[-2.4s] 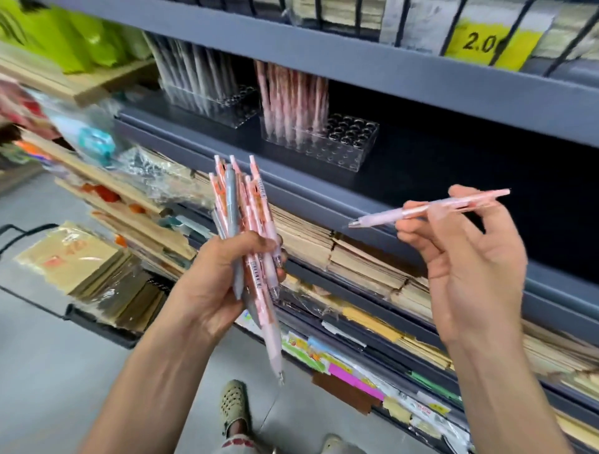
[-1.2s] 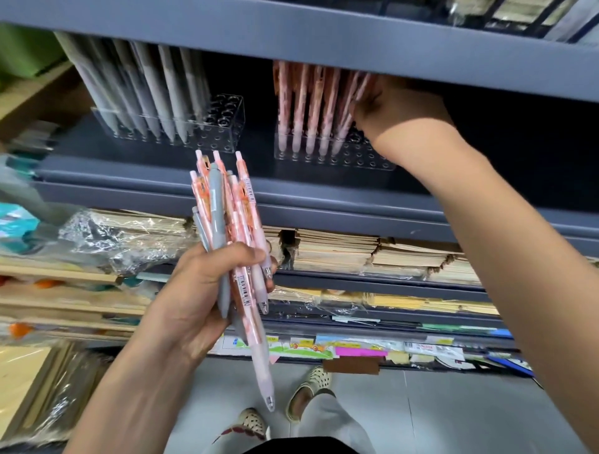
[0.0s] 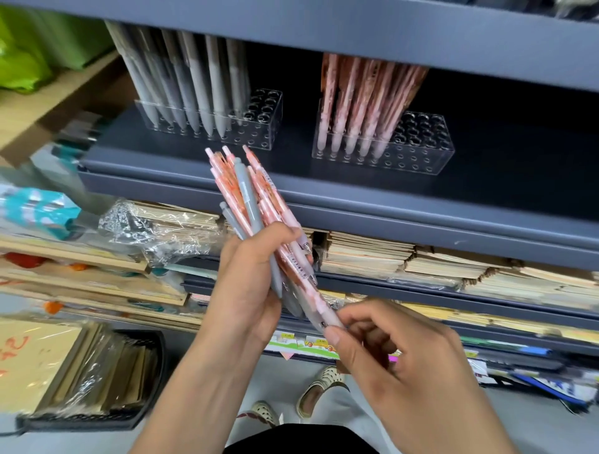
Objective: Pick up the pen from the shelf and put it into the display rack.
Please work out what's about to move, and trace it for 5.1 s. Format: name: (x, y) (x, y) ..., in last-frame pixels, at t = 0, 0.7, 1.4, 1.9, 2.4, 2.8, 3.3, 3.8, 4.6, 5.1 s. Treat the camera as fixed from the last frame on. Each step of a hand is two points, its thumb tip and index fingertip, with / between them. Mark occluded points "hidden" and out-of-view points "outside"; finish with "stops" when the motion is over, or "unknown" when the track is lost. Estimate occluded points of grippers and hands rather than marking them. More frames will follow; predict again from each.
bunch of pens: (264, 229) (265, 230) (262, 246) (284, 258) (323, 272) (314, 259) (305, 269) (292, 276) (316, 295) (297, 290)
pink patterned pen: (304, 281) (510, 135) (407, 99) hidden hidden hidden hidden hidden hidden hidden
pink patterned pen: hidden hidden (279, 222) (308, 234) (360, 251) (459, 160) (432, 98) (407, 98) hidden hidden
pink patterned pen: hidden hidden hidden hidden hidden hidden hidden hidden (339, 294) (438, 201)
left hand: (298, 231)/(298, 223) (294, 234)/(306, 236) (298, 266)/(300, 261) (315, 289)/(322, 281) (346, 306)/(359, 287) (343, 286)/(346, 258) (338, 296)/(343, 272) (323, 304)/(331, 284) (349, 323)/(348, 309) (333, 309)/(331, 279)
right hand: (323, 339)/(331, 333) (466, 162)/(474, 152) (401, 105)/(424, 77) (417, 110)/(417, 96) (368, 232)/(359, 239) (478, 155)/(488, 145) (455, 89)/(441, 92) (426, 69)/(412, 92) (352, 253)/(355, 251) (497, 184)/(495, 180)

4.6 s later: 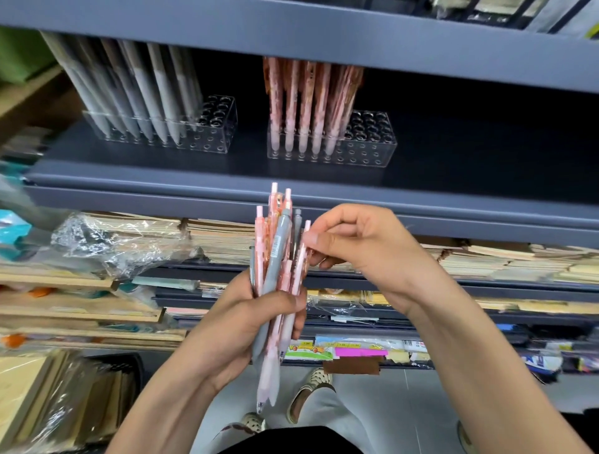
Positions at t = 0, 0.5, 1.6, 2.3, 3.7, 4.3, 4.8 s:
bunch of pens: (274, 286) (255, 283) (244, 291) (255, 290) (244, 259) (234, 264) (220, 268)
pink patterned pen: (296, 283) (378, 187) (355, 102) (355, 105) hidden hidden hidden
pink patterned pen: hidden hidden hidden hidden (385, 234) (391, 102) (357, 110)
left hand: (307, 308)/(306, 296) (289, 297)/(290, 270) (281, 306)/(279, 280) (289, 304)/(288, 279) (282, 260)/(274, 248) (270, 265)/(262, 255) (262, 269)/(249, 255)
right hand: (306, 242)/(310, 241) (424, 167)/(422, 165) (391, 69)/(378, 79) (383, 69)/(383, 68) (348, 280)/(351, 273) (377, 107)/(375, 114) (346, 124)/(358, 124)

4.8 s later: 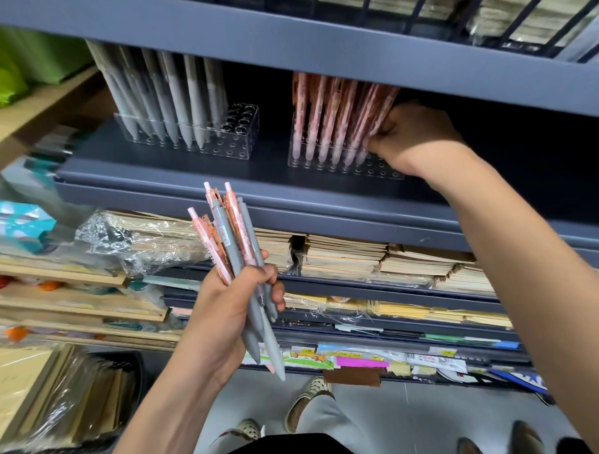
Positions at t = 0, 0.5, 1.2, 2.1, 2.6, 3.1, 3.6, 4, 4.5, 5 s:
bunch of pens: (241, 271) (248, 279) (272, 287) (294, 276) (282, 289) (285, 299) (308, 307) (306, 305) (295, 303) (280, 308)
pink patterned pen: hidden (258, 237) (322, 240) (414, 112) hidden hidden hidden hidden hidden hidden
pink patterned pen: hidden hidden (272, 228) (295, 229) (284, 242) (292, 250) (338, 258) (430, 196) (422, 113) (387, 114)
pink patterned pen: hidden hidden (248, 253) (265, 246) (251, 260) (258, 269) (294, 272) (287, 269) (275, 265) (258, 269)
left hand: (283, 274)/(269, 260) (282, 290)/(282, 277) (304, 291)/(306, 290) (325, 285)/(331, 269) (310, 302)/(321, 279) (315, 315)/(324, 298) (338, 319)/(341, 312) (335, 315)/(336, 314) (325, 309)/(315, 292) (310, 314)/(301, 304)
right hand: (367, 136)/(378, 137) (358, 141)/(366, 160) (344, 216)/(330, 205) (469, 116)/(465, 107) unknown

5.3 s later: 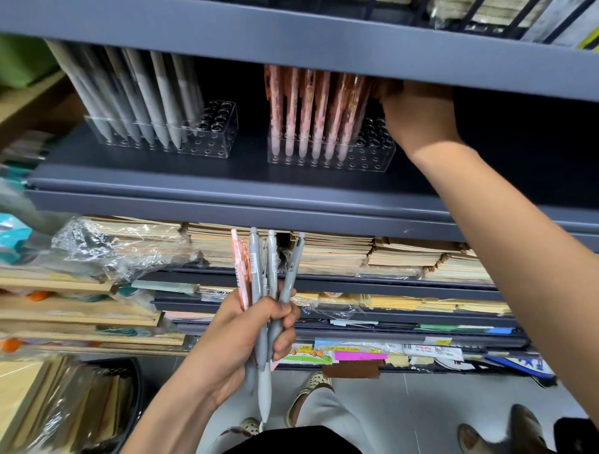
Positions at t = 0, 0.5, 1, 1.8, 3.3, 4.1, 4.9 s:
bunch of pens: (263, 311) (271, 328) (268, 334) (280, 322) (226, 312) (249, 297) (112, 288)
pink patterned pen: (241, 271) (258, 289) (264, 289) (386, 164) (367, 113) (362, 117) hidden
gray pen: hidden hidden hidden (309, 294) (240, 279) (266, 264) (208, 117)
left hand: (292, 313)/(289, 300) (297, 344)/(289, 340) (299, 338)/(291, 335) (311, 326)/(309, 324) (252, 296)/(253, 293) (275, 287)/(282, 284) (144, 274)/(157, 263)
right hand: (394, 71)/(391, 70) (273, 231)/(268, 226) (270, 242)/(265, 248) (447, 137)/(436, 148) (389, 64)/(381, 84) (299, 183)/(298, 199) (253, 92)/(246, 90)

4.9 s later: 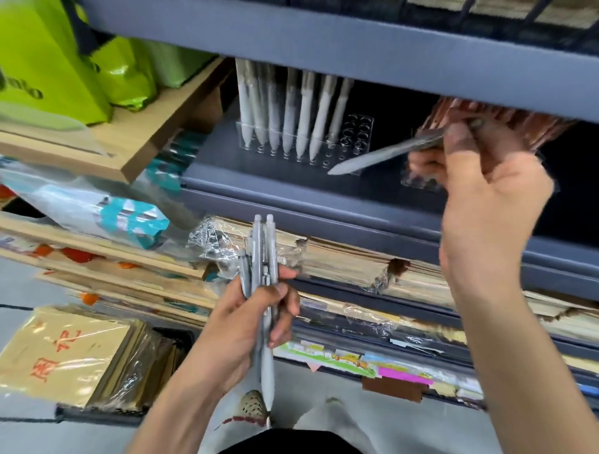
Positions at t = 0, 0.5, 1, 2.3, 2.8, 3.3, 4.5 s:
bunch of pens: (261, 300) (232, 292) (229, 297) (276, 294) (267, 292) (245, 285) (247, 274)
gray pen: (402, 148) (346, 112) (335, 114) (331, 118) (331, 118) (331, 118) hidden
gray pen: hidden hidden hidden (301, 274) (326, 242) (390, 100) hidden
light gray pen: hidden hidden hidden hidden (269, 324) (252, 319) (251, 306)
left hand: (289, 290)/(301, 280) (259, 286)/(272, 276) (252, 293)/(267, 283) (303, 290)/(314, 288) (296, 287)/(304, 283) (275, 276)/(285, 270) (276, 272)/(279, 273)
right hand: (454, 125)/(443, 121) (393, 88)/(382, 100) (357, 57)/(366, 62) (312, 245)/(316, 239) (333, 226)/(328, 216) (410, 101)/(398, 99) (292, 232)/(294, 235)

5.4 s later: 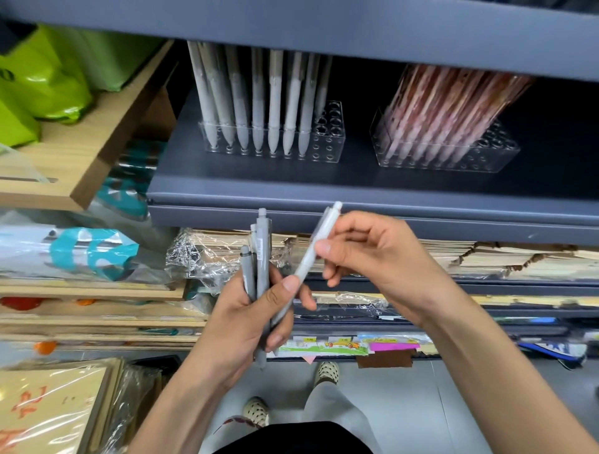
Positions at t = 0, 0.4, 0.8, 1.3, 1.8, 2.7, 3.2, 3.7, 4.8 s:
bunch of pens: (258, 286) (256, 287) (240, 292) (236, 296) (239, 292) (238, 292) (229, 286) (240, 280) (252, 308)
light gray pen: (305, 265) (389, 133) (340, 91) (322, 96) hidden hidden hidden hidden hidden
gray pen: (263, 267) (262, 273) (252, 277) (253, 281) (258, 274) (349, 88) (324, 97) (319, 96) (319, 96)
light gray pen: hidden (250, 254) (234, 258) (228, 264) (229, 263) (244, 266) (239, 264) (258, 258) (354, 96)
left hand: (298, 285)/(282, 302) (256, 252)/(275, 292) (249, 273)/(273, 279) (250, 276)/(253, 291) (248, 285)/(259, 272) (253, 267)/(261, 278) (237, 262)/(258, 266) (253, 260)/(258, 258) (253, 270)/(265, 290)
right hand: (322, 252)/(316, 243) (390, 139)/(395, 122) (369, 72)/(359, 75) (341, 66)/(351, 57) (306, 188)/(308, 203) (390, 74)/(384, 90) (343, 49)/(346, 40) (275, 194)/(281, 203) (360, 80)/(363, 92)

